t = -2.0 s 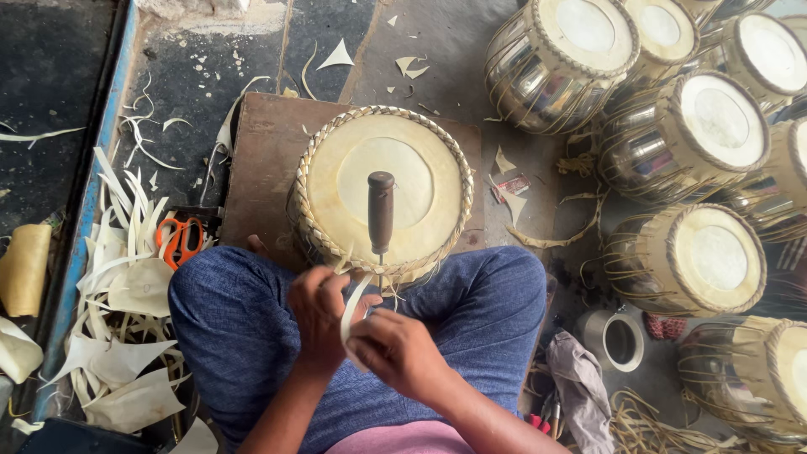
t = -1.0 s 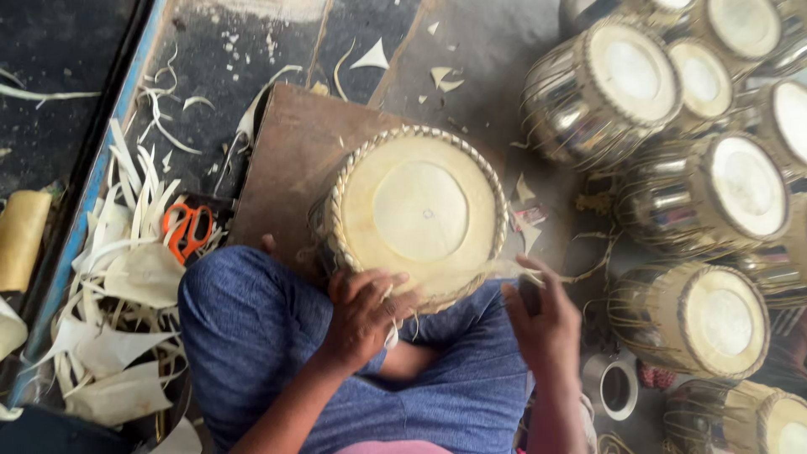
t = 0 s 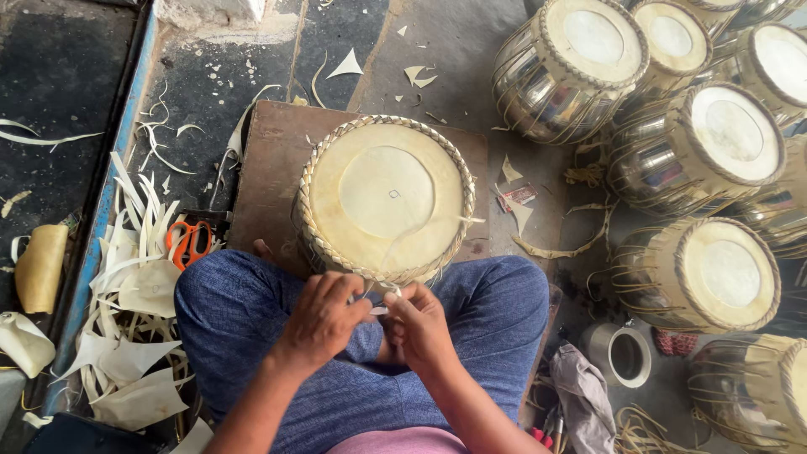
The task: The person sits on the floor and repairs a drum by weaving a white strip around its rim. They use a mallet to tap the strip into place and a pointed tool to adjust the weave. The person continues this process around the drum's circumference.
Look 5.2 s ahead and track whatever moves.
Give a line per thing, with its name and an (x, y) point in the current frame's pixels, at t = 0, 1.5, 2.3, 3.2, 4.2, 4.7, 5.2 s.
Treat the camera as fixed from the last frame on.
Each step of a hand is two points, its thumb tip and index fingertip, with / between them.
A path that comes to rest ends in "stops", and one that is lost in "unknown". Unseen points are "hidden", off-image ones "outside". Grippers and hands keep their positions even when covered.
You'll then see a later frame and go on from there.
wooden-handled awl: hidden (399, 328) (384, 331) (638, 340) (386, 174) (363, 198) (395, 206)
white rawhide strip: (406, 232) (446, 283) (445, 155) stops
left hand: (374, 314)/(366, 308) (366, 271)/(361, 258) (375, 277)/(369, 259) (385, 270)/(373, 260) (369, 228)/(366, 219) (353, 226)/(355, 210) (355, 231)/(359, 217)
right hand: (393, 297)/(403, 303) (395, 247)/(395, 245) (388, 335)/(393, 317) (633, 329)/(658, 328) (425, 118)/(409, 127) (351, 149)/(340, 154) (396, 150)/(386, 133)

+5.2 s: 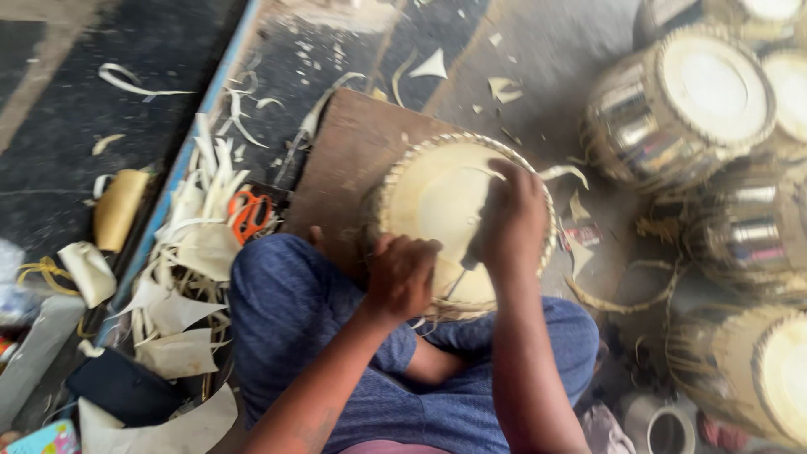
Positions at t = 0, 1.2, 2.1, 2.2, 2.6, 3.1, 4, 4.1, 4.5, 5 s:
white rawhide strip: hidden hidden (115, 216) (99, 219) (244, 259) (433, 405) (425, 419) (413, 417) (383, 393) (652, 420)
left hand: (432, 258)/(440, 245) (312, 212)/(311, 210) (97, 200)/(89, 200) (85, 209)/(81, 207) (243, 293)/(238, 271) outside (424, 335)/(429, 313) (420, 332)/(424, 311) (381, 328)/(386, 318) (473, 384)/(475, 358)
right hand: (495, 185)/(489, 165) (510, 244)/(548, 206) (511, 269)/(509, 265) (514, 275)/(511, 272) (431, 356)/(425, 355) (444, 344)/(415, 335) (433, 425)/(433, 408) (442, 417)/(439, 398) (482, 396)/(480, 371) outside/(674, 452)

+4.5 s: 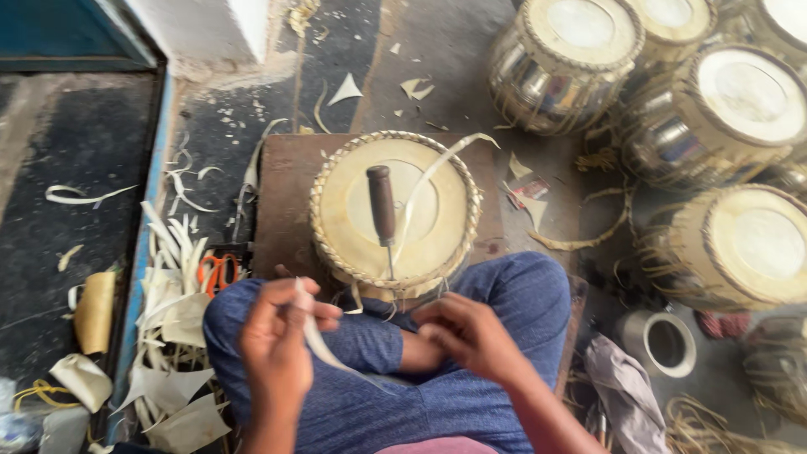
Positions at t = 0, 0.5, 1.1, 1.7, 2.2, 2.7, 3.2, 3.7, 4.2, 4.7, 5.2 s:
wooden-handled awl: (383, 214) (383, 214) (383, 214) (383, 214) (383, 214) (383, 214) (383, 214) (390, 203) (405, 194) (459, 196) hidden
white rawhide strip: (323, 353) (598, 319) (753, 431) (445, 355) (380, 411) (386, 386) (392, 388) (399, 388) (385, 366) (420, 310) (407, 307)
left hand: (306, 298)/(309, 289) (420, 331)/(417, 307) (406, 349)/(407, 340) (427, 331)/(434, 319) (374, 333)/(377, 322) (391, 296)/(392, 286) (396, 297)/(396, 288) (401, 291)/(397, 291) (401, 283)/(416, 270) (411, 281)/(423, 272) (327, 306)/(316, 283)
right hand: (420, 333)/(414, 313) (649, 363)/(635, 340) (714, 368)/(718, 369) (456, 381)/(455, 370) (395, 309)/(379, 305) (389, 278)/(395, 272) (391, 281)/(395, 274) (377, 189)/(389, 167) (392, 188)/(411, 160) (454, 201)/(473, 157) (445, 331)/(444, 316)

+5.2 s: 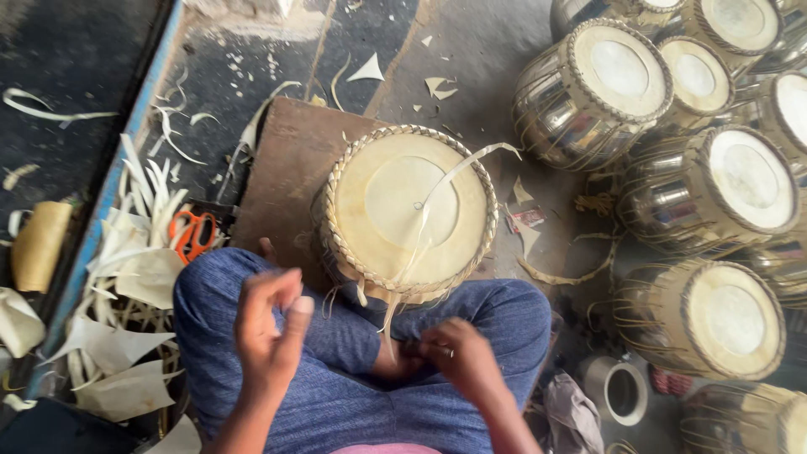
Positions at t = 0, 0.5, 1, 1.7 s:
white rawhide strip: (391, 313) (402, 320) (398, 312) (485, 268)
left hand: (319, 306)/(312, 281) (397, 331)/(391, 326) (399, 339)/(403, 340) (399, 307)/(400, 315)
right hand: (425, 344)/(427, 329) (411, 292)/(417, 284) (419, 288)/(417, 286) (435, 280)/(432, 285)

